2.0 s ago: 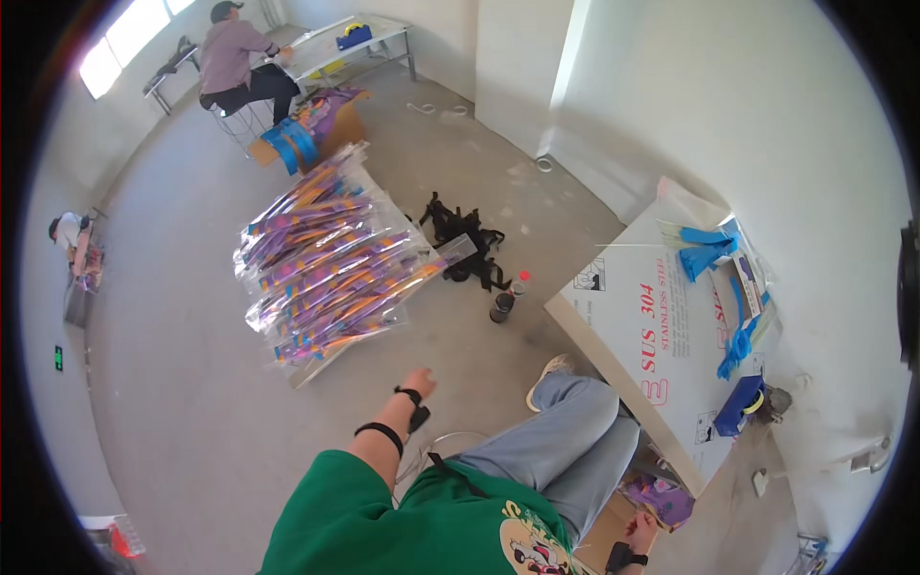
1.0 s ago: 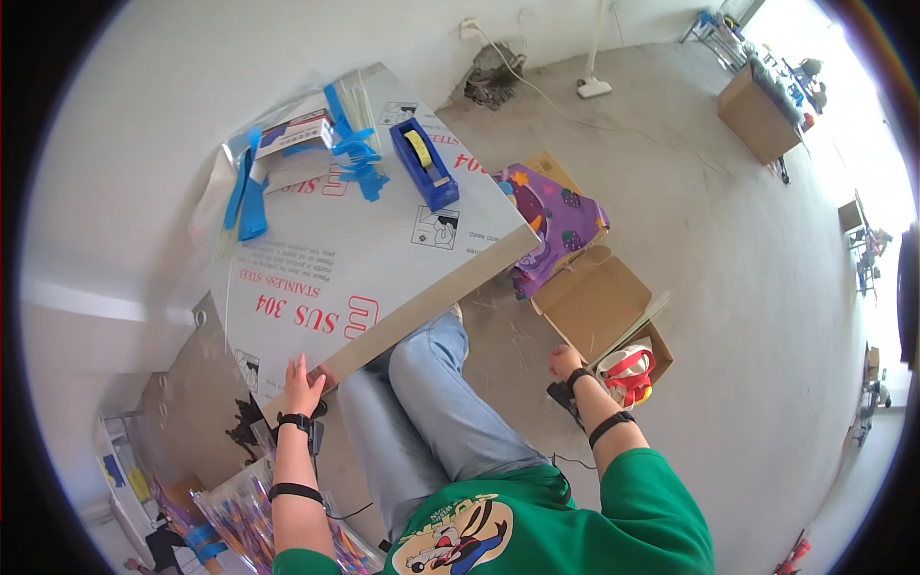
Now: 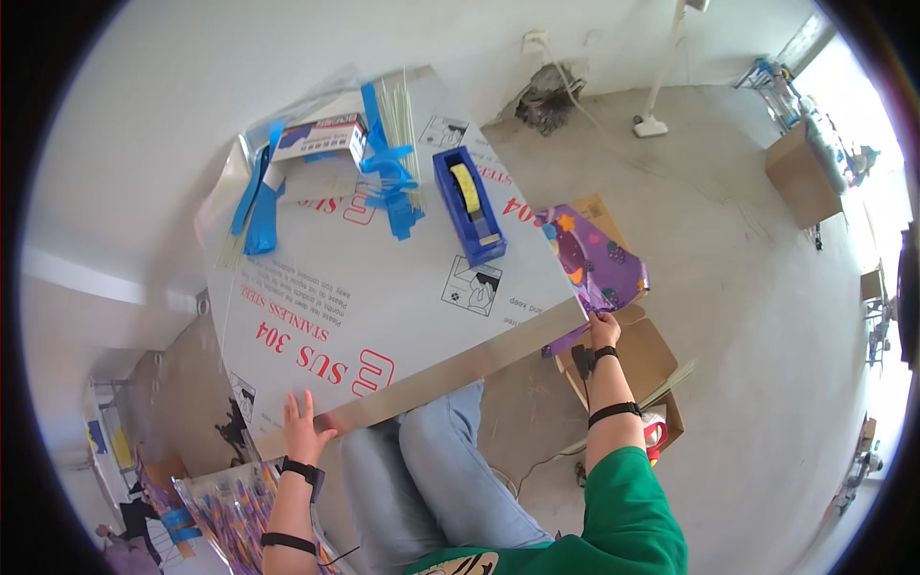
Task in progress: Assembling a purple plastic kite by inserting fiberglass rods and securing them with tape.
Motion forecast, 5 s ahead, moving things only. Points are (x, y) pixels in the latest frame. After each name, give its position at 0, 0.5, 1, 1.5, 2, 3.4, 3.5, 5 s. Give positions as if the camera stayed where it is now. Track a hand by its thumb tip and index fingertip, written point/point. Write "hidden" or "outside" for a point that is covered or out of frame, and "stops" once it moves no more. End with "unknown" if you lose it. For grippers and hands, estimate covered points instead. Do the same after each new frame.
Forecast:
purple printed kite sheet: (592, 262) (592, 266) (405, 391) (375, 409) (376, 390) (351, 420) (351, 419) (398, 393)
left hand: (333, 435)/(305, 390) (361, 410)/(337, 378) (335, 487)/(331, 469) (306, 477)/(297, 466) (383, 483)/(372, 467) (427, 518)/(423, 505) (426, 516)/(423, 504) (359, 385)/(335, 370)
right hand: (591, 312)/(591, 316) (608, 317)/(618, 314) (375, 549)/(365, 542) (506, 424)/(509, 407) (498, 456)/(495, 454) (433, 498)/(446, 505) (432, 499)/(445, 506) (591, 474)/(596, 484)

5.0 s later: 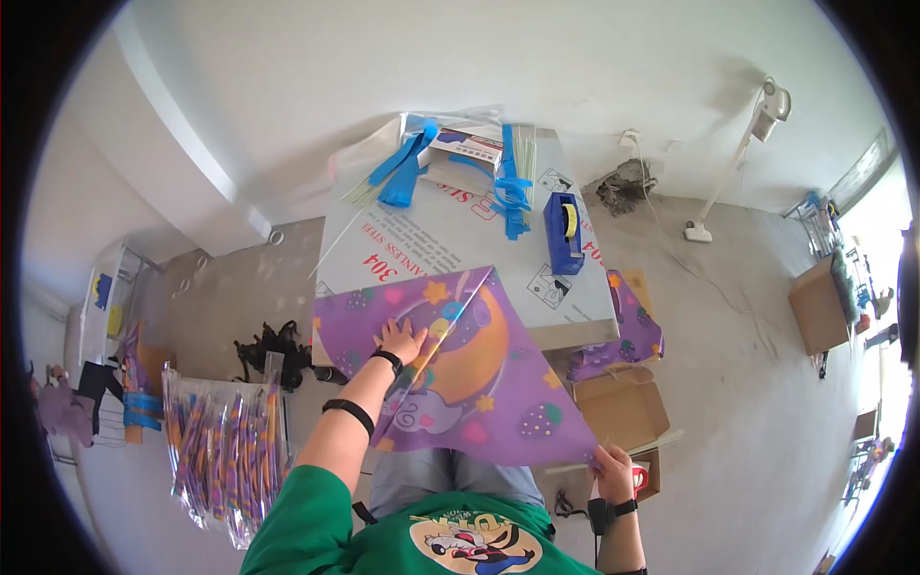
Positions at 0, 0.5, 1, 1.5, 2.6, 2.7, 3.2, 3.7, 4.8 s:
purple printed kite sheet: (448, 359) (454, 349) (470, 358) (452, 337) (426, 338) stops
left hand: (427, 335)/(406, 321) (435, 303)/(428, 276) (441, 331)/(437, 299) (428, 337)/(415, 308) (444, 359)/(446, 328) (452, 359)/(454, 329) (454, 363)/(456, 334) (453, 363)/(458, 336) (468, 362)/(474, 338)
right hand: (597, 447)/(598, 458) (587, 479)/(586, 486) (608, 493)/(606, 498) (548, 492)/(559, 500) (468, 363)/(470, 338) (463, 361)/(464, 334) (500, 354)/(503, 327) (470, 363)/(467, 335) (512, 349)/(518, 321)

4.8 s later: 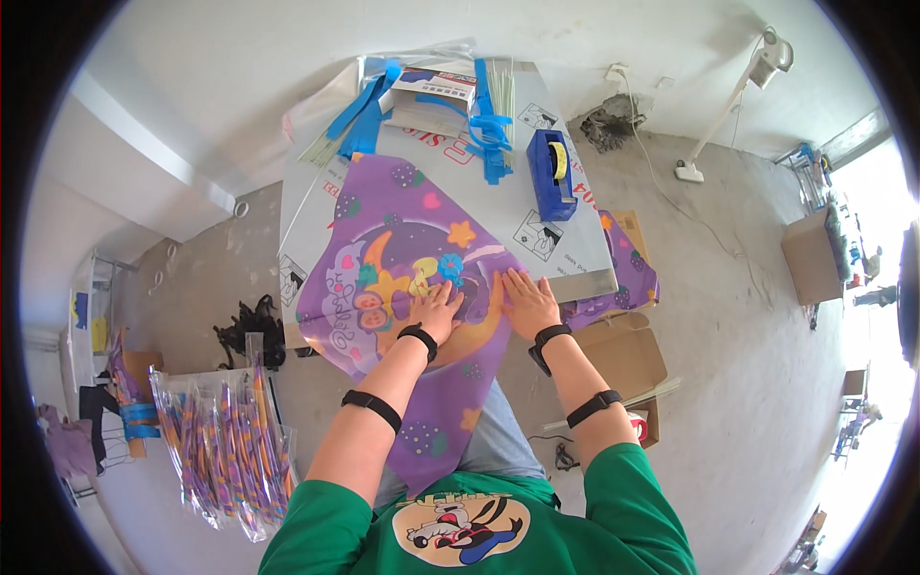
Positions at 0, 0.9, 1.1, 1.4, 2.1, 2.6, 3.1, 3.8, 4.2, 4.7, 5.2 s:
purple printed kite sheet: (410, 299) (411, 295) (409, 296) (407, 296) (407, 298) (410, 296) (410, 294) (407, 296) (406, 295) (406, 288) (404, 268)
left hand: (455, 323)/(460, 296) (487, 313)/(481, 282) (507, 310)/(494, 280) (471, 313)/(458, 286) (456, 319)/(447, 290) unknown

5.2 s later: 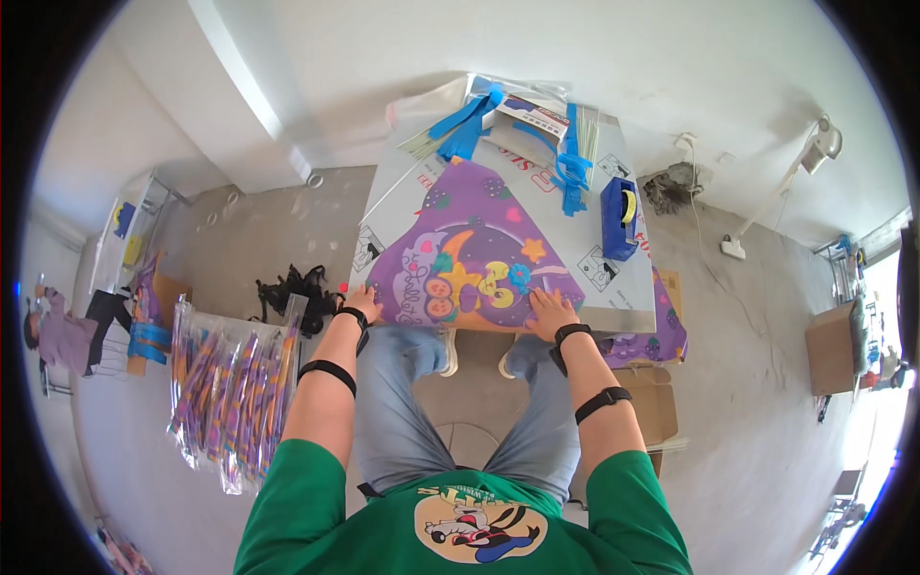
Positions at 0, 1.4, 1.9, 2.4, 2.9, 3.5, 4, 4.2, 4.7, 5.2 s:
thin white fiberglass rod: (395, 187) (395, 187) (395, 187) (394, 189) (393, 190) (517, 204) (553, 207) (563, 204) (578, 198) (578, 199)
left hand: (382, 309)/(370, 288) (453, 325)/(455, 301) (386, 313)/(380, 289) (367, 240)/(359, 232) (359, 238)/(352, 237) (442, 295)/(443, 290) (475, 247)/(472, 245) (499, 174)/(495, 175) (520, 142)/(525, 143) (518, 138)/(520, 140)
right hand: (529, 324)/(533, 295) (526, 331)/(526, 304) (558, 324)/(566, 295) (556, 327)/(566, 303) (555, 329)/(565, 304) (504, 269)/(497, 262) (509, 235)/(501, 235) (511, 237)/(503, 239) (511, 237)/(503, 239) (505, 243)/(499, 244)

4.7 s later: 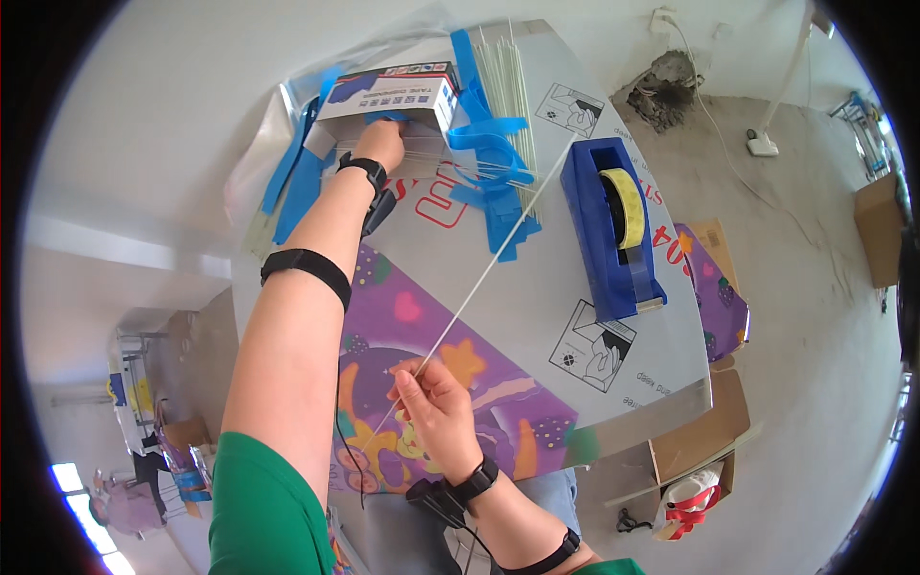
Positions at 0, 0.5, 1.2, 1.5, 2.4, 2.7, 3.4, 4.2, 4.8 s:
thin white fiberglass rod: (482, 280) (486, 275) (462, 297) (313, 374) outside outside outside outside outside
left hand: (396, 136)/(407, 131) (395, 129)/(400, 129) (286, 400)/(283, 396) (261, 522)/(256, 514) outside outside outside outside outside
right hand: (401, 376)/(395, 374) (396, 387)/(391, 385) (418, 375)/(408, 371) (433, 449)/(418, 427) outside outside outside outside outside

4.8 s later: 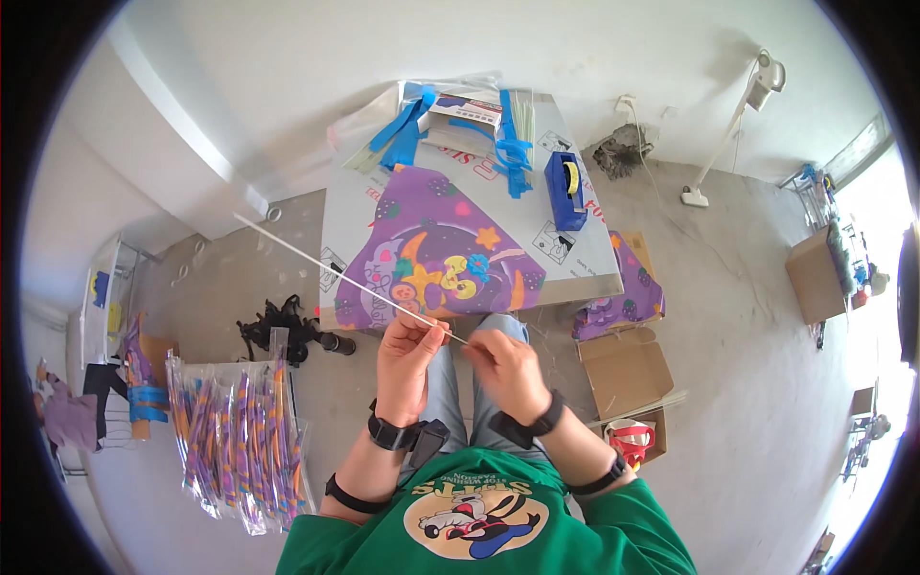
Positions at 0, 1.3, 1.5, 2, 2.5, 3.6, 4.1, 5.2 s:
purple printed kite sheet: (436, 259) (436, 259) (436, 259) (436, 259) (436, 259) (436, 259) (434, 266) (438, 278)
thin white fiberglass rod: (352, 282) (467, 287) (465, 289) (465, 288) (465, 287) (465, 292) (463, 290) (452, 304)
left hand: (430, 327)/(426, 321) (447, 292)/(447, 294) (446, 293)/(446, 291) (457, 296)/(453, 292) (459, 297)/(456, 292) (457, 298)/(455, 292) (462, 298)/(459, 293) (426, 213)/(411, 195)
right hand: (471, 355)/(473, 343) (542, 300)/(538, 283) (543, 299)/(539, 282) (544, 298)/(539, 283) (544, 298)/(539, 282) (542, 298)/(537, 281) (520, 296)/(510, 279) (523, 309)/(511, 293)

